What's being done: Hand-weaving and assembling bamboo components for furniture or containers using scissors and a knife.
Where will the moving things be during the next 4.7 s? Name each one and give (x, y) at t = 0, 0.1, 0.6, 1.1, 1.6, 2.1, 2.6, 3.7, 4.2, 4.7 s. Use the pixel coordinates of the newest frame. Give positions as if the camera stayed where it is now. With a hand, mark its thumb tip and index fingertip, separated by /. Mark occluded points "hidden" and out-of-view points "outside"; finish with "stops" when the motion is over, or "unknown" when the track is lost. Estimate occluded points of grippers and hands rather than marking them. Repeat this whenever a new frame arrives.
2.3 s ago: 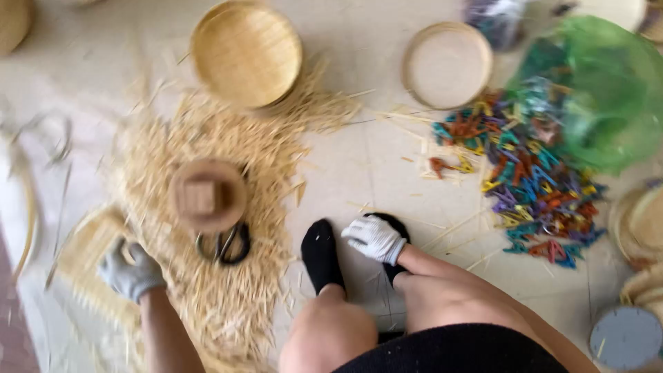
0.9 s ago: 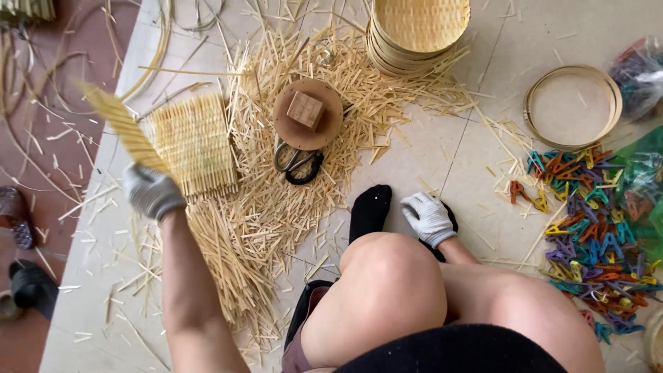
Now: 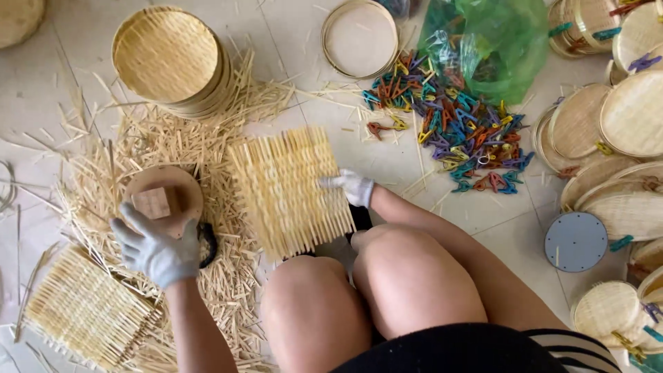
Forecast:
woven bamboo mat: (290, 192) (299, 190) (295, 185) (300, 186) (303, 183) (303, 183) (307, 180) (297, 163) (293, 171) (295, 171)
round wooden mold with block handle: (163, 201) (163, 201) (195, 183) (300, 183) (303, 181) (302, 183) (308, 181) hidden hidden hidden
left hand: (186, 216)/(133, 194) (203, 206)/(140, 188) (215, 190)/(178, 172) (311, 197)/(301, 170) (314, 197)/(306, 169) (314, 197)/(306, 169) (317, 199)/(301, 167) (297, 199)/(302, 175) (279, 171)/(254, 143) (282, 174)/(261, 146)
right hand: (321, 182)/(315, 178) (321, 181)/(317, 174) (323, 177)/(318, 171) (331, 171)/(326, 172) (335, 170)/(329, 172) (336, 169)/(330, 170) (326, 175)/(329, 171) (343, 171)/(318, 172) (318, 179)/(298, 124) (318, 179)/(297, 128)

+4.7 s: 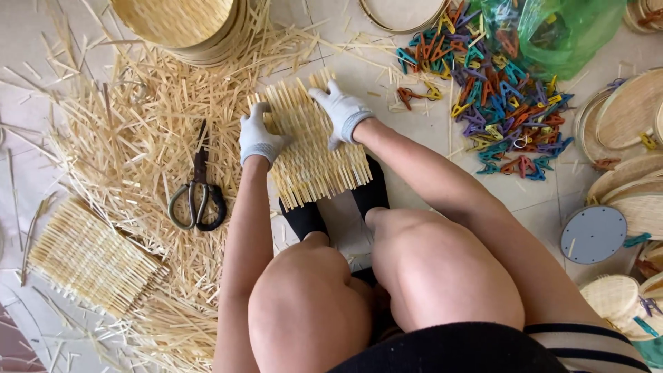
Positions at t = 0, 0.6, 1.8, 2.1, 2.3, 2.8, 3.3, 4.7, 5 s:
woven bamboo mat: (309, 140) (306, 124) (302, 119) (303, 123) (309, 136) (307, 134) (306, 140) (302, 131) (298, 133)
left hand: (293, 142)/(270, 108) (304, 187)/(304, 138) (335, 182)/(321, 141) (336, 180)/(322, 141) (337, 181)/(323, 143) (338, 184)/(323, 144) (291, 155)/(266, 147) (288, 163)/(303, 132) (287, 162)/(300, 132)
right hand: (333, 149)/(311, 88) (348, 173)/(329, 123) (336, 156)/(328, 133) (334, 185)/(332, 134) (294, 132)/(279, 101) (287, 131)/(278, 88) (327, 143)/(350, 118) (357, 127)/(353, 123) (375, 111)/(375, 108)

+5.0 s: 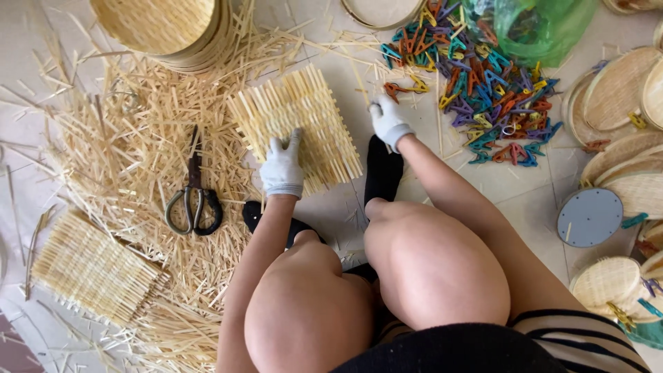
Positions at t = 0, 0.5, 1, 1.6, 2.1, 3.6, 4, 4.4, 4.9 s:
thin bamboo hoop: hidden hidden hidden hidden hidden outside outside (277, 135) (290, 131)
loose bamboo strip: hidden hidden (274, 108) (237, 111) (274, 107) hidden hidden hidden hidden
left hand: (286, 158)/(298, 127) (284, 151)/(284, 136) (273, 189)/(273, 191) (275, 182)/(275, 177) (299, 180)/(298, 180) unknown
right hand: (372, 105)/(372, 102) (310, 161)/(298, 115) (311, 155)/(301, 107) (300, 126)/(295, 129) (290, 144)/(285, 139) (377, 20)/(376, 12) (385, 29)/(380, 42) (338, 127)/(331, 130) (327, 110)/(326, 99)

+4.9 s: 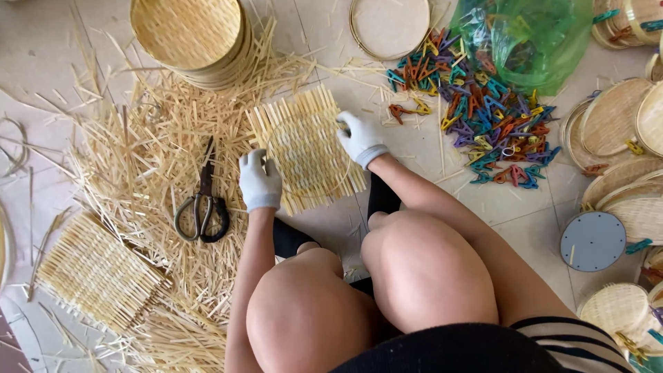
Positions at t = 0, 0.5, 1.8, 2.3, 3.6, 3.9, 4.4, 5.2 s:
woven bamboo mat: (306, 148) (306, 148) (306, 148) (322, 179) (316, 181) (314, 185) (312, 183) (326, 192)
thin bamboo hoop: (306, 148) (308, 152) (324, 182) (324, 181) (324, 181) (322, 181) (320, 180) (332, 190)
left hand: (269, 161)/(263, 153) (270, 157)/(265, 152) (289, 185)/(282, 173) (291, 186)/(282, 174) (305, 150)/(307, 145) (302, 150)/(306, 145) (289, 162)/(288, 152) (354, 232)/(356, 237)
right hand: (339, 130)/(339, 120) (335, 131)/(334, 122) (358, 167)/(357, 158) (355, 159)/(353, 150) (315, 144)/(323, 140) (313, 137)/(324, 145) (310, 137)/(312, 135) (282, 184)/(289, 181)

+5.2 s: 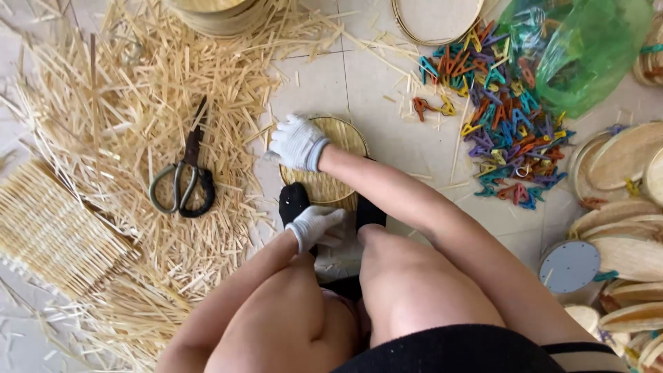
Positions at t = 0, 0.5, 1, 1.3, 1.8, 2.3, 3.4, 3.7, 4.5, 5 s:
woven bamboo mat: (326, 166) (322, 145) (321, 129) (322, 145) (327, 148) (327, 158) (322, 162) (327, 161) (340, 154) (325, 159)
thin bamboo hoop: (324, 160) (325, 138) (322, 135) (322, 151) (327, 150) (327, 155) (322, 158) (326, 158) (339, 154) (325, 157)
left hand: (342, 208)/(342, 213) (328, 178)/(330, 183) (289, 116)/(288, 117) (296, 122)/(297, 116) (304, 122)/(314, 105) (306, 121)/(312, 113) (288, 144)/(290, 131) (291, 142)/(290, 134) (291, 154)/(295, 150) (292, 131)/(297, 127)
right hand: (269, 145)/(277, 141) (275, 107)/(305, 124) (358, 115)/(362, 109) (353, 123)/(365, 112) (347, 116)/(331, 105) (325, 112)/(330, 106) (294, 125)/(291, 116) (292, 123)/(301, 122) (275, 148)/(297, 148) (318, 106)/(326, 110)

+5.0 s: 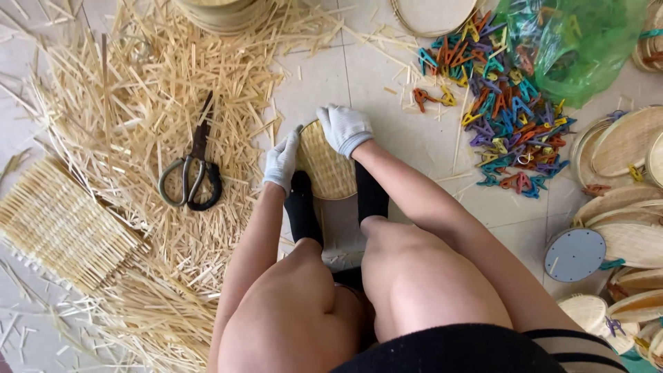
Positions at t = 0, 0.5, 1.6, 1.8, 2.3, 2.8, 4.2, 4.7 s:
woven bamboo mat: (326, 161) (329, 154) (329, 127) (334, 127) (334, 132) (338, 127) (331, 71) (348, 53)
round wooden mold with block handle: hidden hidden hidden (340, 113) (334, 120) (335, 117) (335, 76) (352, 56)
thin bamboo hoop: (326, 159) (329, 154) (332, 128) (335, 131) (334, 135) (338, 130) (331, 77) (348, 59)
left hand: (294, 134)/(298, 130) (291, 135)/(283, 125) (318, 148)/(309, 144) (331, 147)/(331, 126) (331, 144)/(329, 135) (328, 143)/(325, 131) unknown
right hand: (320, 109)/(328, 113) (339, 107)/(340, 103) (353, 132)/(369, 94) (348, 137)/(343, 116) (352, 130)/(356, 117) (352, 129)/(353, 117) (310, 103)/(332, 43) (324, 81)/(361, 16)

